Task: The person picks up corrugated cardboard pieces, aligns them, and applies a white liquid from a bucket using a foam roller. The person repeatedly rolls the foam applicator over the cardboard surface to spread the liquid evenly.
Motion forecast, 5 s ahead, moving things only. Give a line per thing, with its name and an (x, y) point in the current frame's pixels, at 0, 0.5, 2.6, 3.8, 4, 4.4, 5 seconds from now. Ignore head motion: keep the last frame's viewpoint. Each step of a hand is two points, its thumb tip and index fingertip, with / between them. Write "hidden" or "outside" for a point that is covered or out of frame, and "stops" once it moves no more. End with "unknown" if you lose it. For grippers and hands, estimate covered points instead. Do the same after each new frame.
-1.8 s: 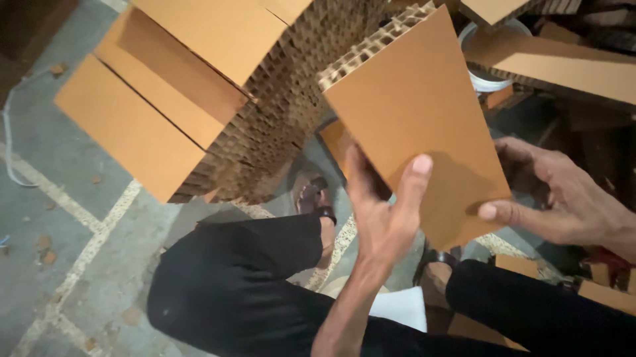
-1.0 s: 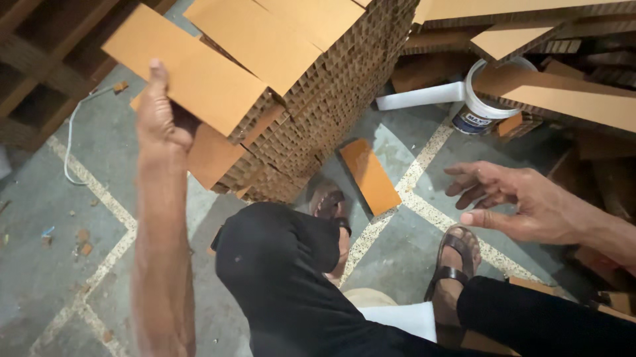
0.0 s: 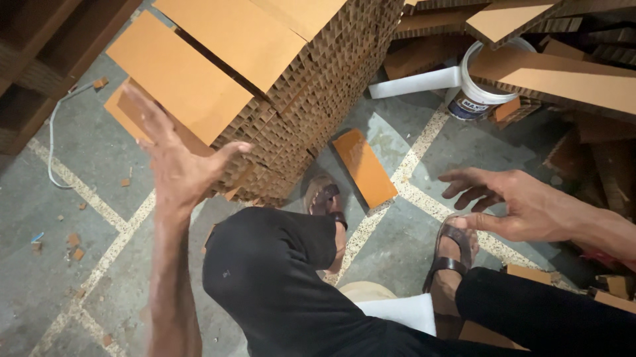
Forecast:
pair of honeycomb cardboard pieces: (364, 169) (364, 169) (364, 169) (355, 153) (354, 155) (391, 146) (437, 113)
left hand: (249, 143)/(119, 87) (246, 135)/(133, 94) unknown
right hand: (453, 225)/(441, 175) (454, 225)/(443, 176) (576, 259)/(590, 243) (351, 174)/(367, 142) (349, 176)/(365, 144) (423, 172)/(419, 113) (502, 161)/(490, 86)

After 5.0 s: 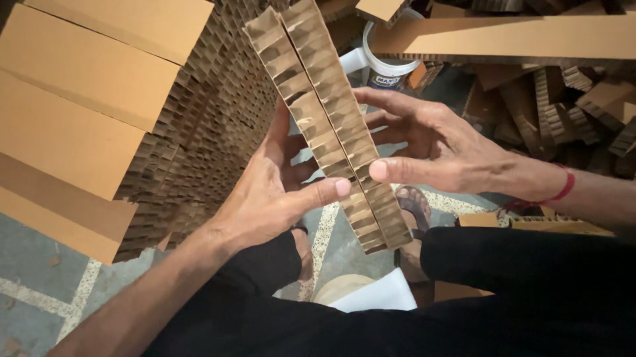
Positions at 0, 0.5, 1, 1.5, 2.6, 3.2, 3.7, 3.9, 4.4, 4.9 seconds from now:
pair of honeycomb cardboard pieces: (330, 129) (328, 132) (340, 128) (342, 143) (345, 152) (344, 158) (347, 152) (346, 155) (345, 134) (333, 109)
left hand: (344, 187)/(285, 87) (340, 187)/(286, 85) (346, 189)/(288, 83) (346, 197)/(295, 89) (347, 195)/(305, 88) (348, 198)/(310, 96) (348, 196)/(317, 92) (349, 197)/(316, 95) (340, 174)/(298, 80) (337, 170)/(303, 113)
right hand: (379, 176)/(350, 100) (375, 170)/(349, 96) (378, 174)/(356, 97) (371, 191)/(357, 104) (363, 192)/(354, 97) (364, 195)/(353, 100) (359, 210)/(364, 88) (358, 212)/(357, 94) (359, 177)/(362, 60) (379, 138)/(361, 78)

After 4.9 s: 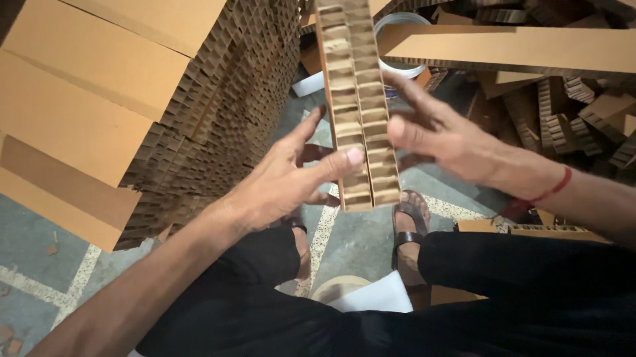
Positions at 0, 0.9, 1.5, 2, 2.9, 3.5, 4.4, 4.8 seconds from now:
pair of honeycomb cardboard pieces: (356, 99) (348, 97) (345, 99) (344, 98) (340, 97) (338, 100) (388, 85) (416, 109)
left hand: (355, 160)/(319, 108) (350, 154)/(328, 109) (353, 164)/(330, 107) (353, 164)/(323, 104) (349, 164)/(321, 106) (353, 177)/(336, 102) (351, 193)/(342, 120) (350, 210)/(346, 129)
right hand: (398, 130)/(377, 77) (385, 169)/(370, 101) (383, 173)/(364, 99) (380, 176)/(363, 98) (381, 174)/(364, 99) (368, 191)/(361, 88) (423, 143)/(401, 76) (468, 119)/(472, 110)

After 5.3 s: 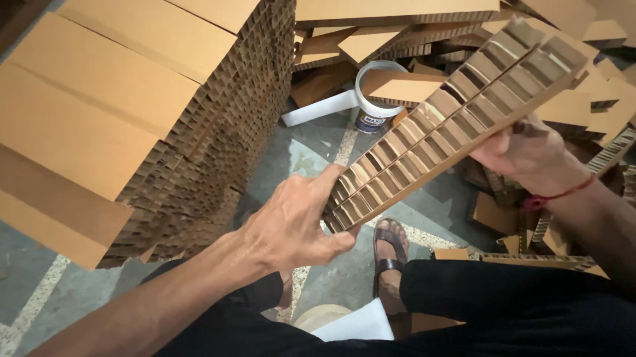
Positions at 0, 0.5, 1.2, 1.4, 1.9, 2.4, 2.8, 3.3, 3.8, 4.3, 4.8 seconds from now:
pair of honeycomb cardboard pieces: (452, 127) (402, 173) (390, 176) (389, 176) (386, 178) (383, 180) (387, 177) (418, 140) (410, 138) stops
left hand: (344, 233)/(338, 189) (304, 231)/(316, 178) (298, 229)/(309, 174) (297, 229)/(308, 174) (297, 230)/(308, 174) (295, 233)/(307, 175) (300, 228)/(309, 168) (317, 205)/(303, 137) (305, 206)/(292, 141) stops
right hand: (500, 132)/(483, 122) (463, 198)/(449, 127) (456, 197)/(440, 136) (457, 197)/(438, 136) (454, 197)/(437, 138) (450, 194)/(434, 140) (456, 191)/(442, 137) (487, 152)/(482, 100) (480, 142)/(476, 92) (482, 143)/(476, 94) (483, 147)/(477, 92)

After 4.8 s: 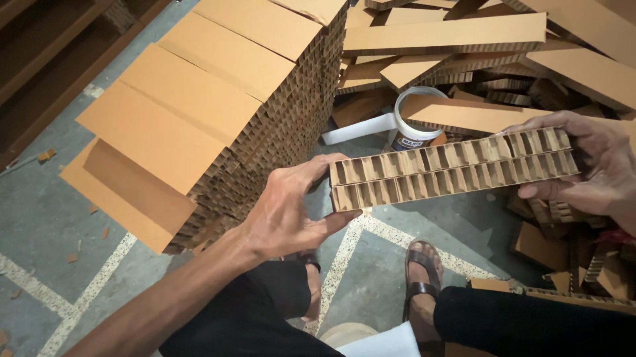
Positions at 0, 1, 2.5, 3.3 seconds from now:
pair of honeycomb cardboard pieces: (452, 170) (449, 173) (430, 201) (425, 201)
left hand: (350, 214)/(350, 155) (358, 223)/(354, 149) (376, 231)/(379, 180) (371, 232)/(376, 179)
right hand: (523, 187)/(521, 135) (521, 202)/(517, 145) (479, 236)/(474, 174) (474, 235)/(468, 176)

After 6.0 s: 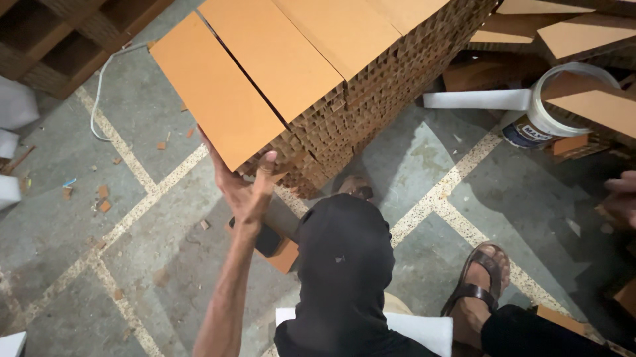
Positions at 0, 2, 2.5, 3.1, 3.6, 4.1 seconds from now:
short honeycomb cardboard piece: hidden outside (612, 256) (483, 224) (448, 189) hidden
long honeycomb cardboard strip: (601, 107) (601, 107) (601, 107) outside outside outside
right hand: (608, 213)/(611, 177) outside (592, 264)/outside outside outside (606, 348)/(584, 326)

